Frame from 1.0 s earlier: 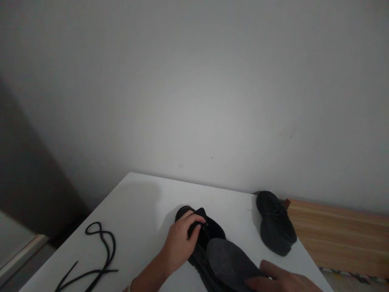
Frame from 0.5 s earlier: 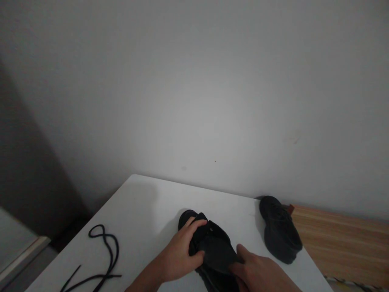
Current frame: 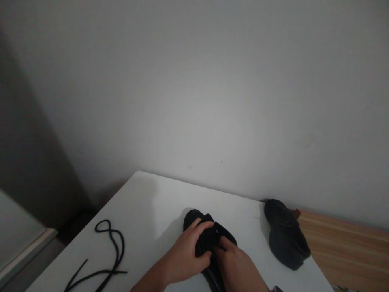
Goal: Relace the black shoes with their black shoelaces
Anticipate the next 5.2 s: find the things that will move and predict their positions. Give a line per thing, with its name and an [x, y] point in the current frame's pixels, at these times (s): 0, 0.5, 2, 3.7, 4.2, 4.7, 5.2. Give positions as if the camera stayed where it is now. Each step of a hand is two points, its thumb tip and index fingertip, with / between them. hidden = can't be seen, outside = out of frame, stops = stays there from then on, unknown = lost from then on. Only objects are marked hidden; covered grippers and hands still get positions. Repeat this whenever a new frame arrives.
black leather shoe: [209, 245] [209, 245] [217, 256] [218, 259] [205, 258] [204, 258] [200, 262]
left hand: [205, 257]/[214, 224] [204, 257]/[212, 225] [203, 252]/[211, 226] outside/[205, 240] [192, 271]/[201, 243] [189, 268]/[204, 257] [187, 266]/[197, 243]
right hand: [225, 258]/[209, 253] [216, 251]/[204, 250] [259, 281]/[237, 287] unknown

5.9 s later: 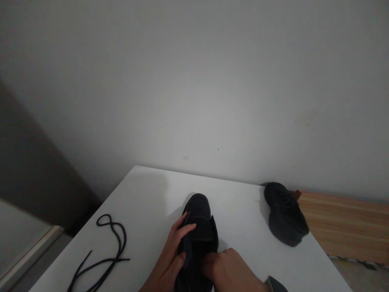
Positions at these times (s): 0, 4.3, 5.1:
black leather shoe: [197, 241] [206, 249] [206, 249]
black shoelace: [112, 250] [214, 236] [235, 259]
left hand: [184, 249]/[193, 228] [114, 211]/[113, 227] [217, 256]/[213, 273]
right hand: [211, 277]/[205, 281] [327, 236]/[331, 256] [247, 254]/[236, 264]

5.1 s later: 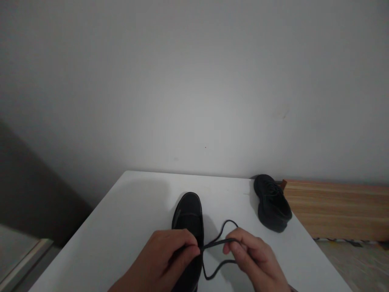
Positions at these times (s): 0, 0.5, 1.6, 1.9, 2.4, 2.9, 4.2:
black shoelace: [218, 247] [221, 258] [219, 248] [219, 248] [221, 246] [211, 221] [222, 219]
left hand: [199, 246]/[196, 262] [197, 225]/[194, 240] [195, 217]/[202, 215] [196, 217]/[201, 215] [196, 212]/[200, 216] [152, 194]/[153, 194] [173, 214]/[178, 211]
right hand: [227, 241]/[220, 252] [222, 219]/[220, 224] [213, 208]/[214, 215] [211, 208]/[212, 215] [204, 214]/[205, 220] [205, 211]/[206, 216] [187, 210]/[182, 214]

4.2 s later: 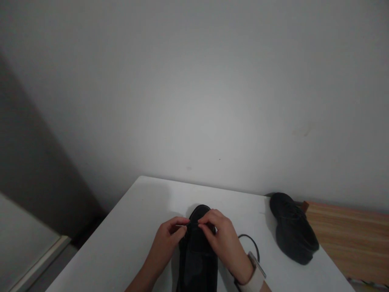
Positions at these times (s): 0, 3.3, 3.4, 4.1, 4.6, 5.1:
black shoelace: [240, 239] [198, 254] [198, 257] [232, 276] [242, 246] [246, 245]
right hand: [201, 225]/[197, 228] [309, 231]/[303, 222] [321, 228]/[316, 219] [267, 194]/[274, 188] [255, 182]/[267, 178] unknown

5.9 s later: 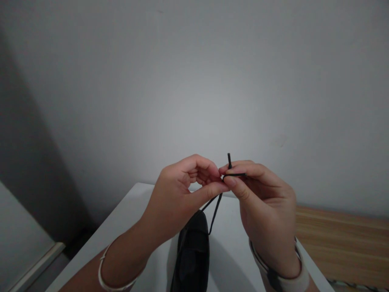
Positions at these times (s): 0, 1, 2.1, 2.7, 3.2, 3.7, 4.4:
black shoelace: [213, 207] [196, 226] [196, 229] [206, 234] [204, 233] [205, 233] [200, 232]
left hand: [230, 184]/[222, 182] [140, 188]/[141, 189] [152, 214]/[152, 213] [177, 233]/[182, 235] [179, 232]/[184, 236] [180, 234]/[185, 238] [182, 231]/[188, 231]
right hand: [224, 178]/[231, 175] [270, 221]/[272, 220] [251, 244]/[249, 243] [220, 240]/[219, 242] [217, 238]/[216, 242] [214, 239]/[211, 243] [211, 239]/[207, 242]

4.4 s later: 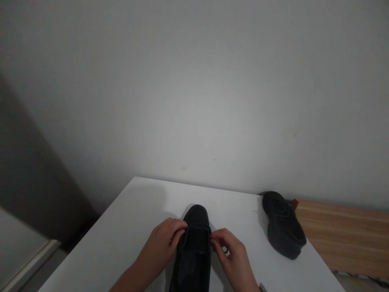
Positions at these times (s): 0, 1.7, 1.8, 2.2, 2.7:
black shoelace: [201, 230] [197, 243] [198, 243] [202, 238] [195, 236]
left hand: [181, 230]/[188, 230] [138, 226]/[141, 223] [139, 221]/[143, 217] [178, 249]/[170, 264] [179, 243]/[177, 257]
right hand: [213, 238]/[208, 241] [287, 254]/[277, 254] [289, 245]/[280, 243] [219, 255]/[220, 248] [210, 243]/[205, 236]

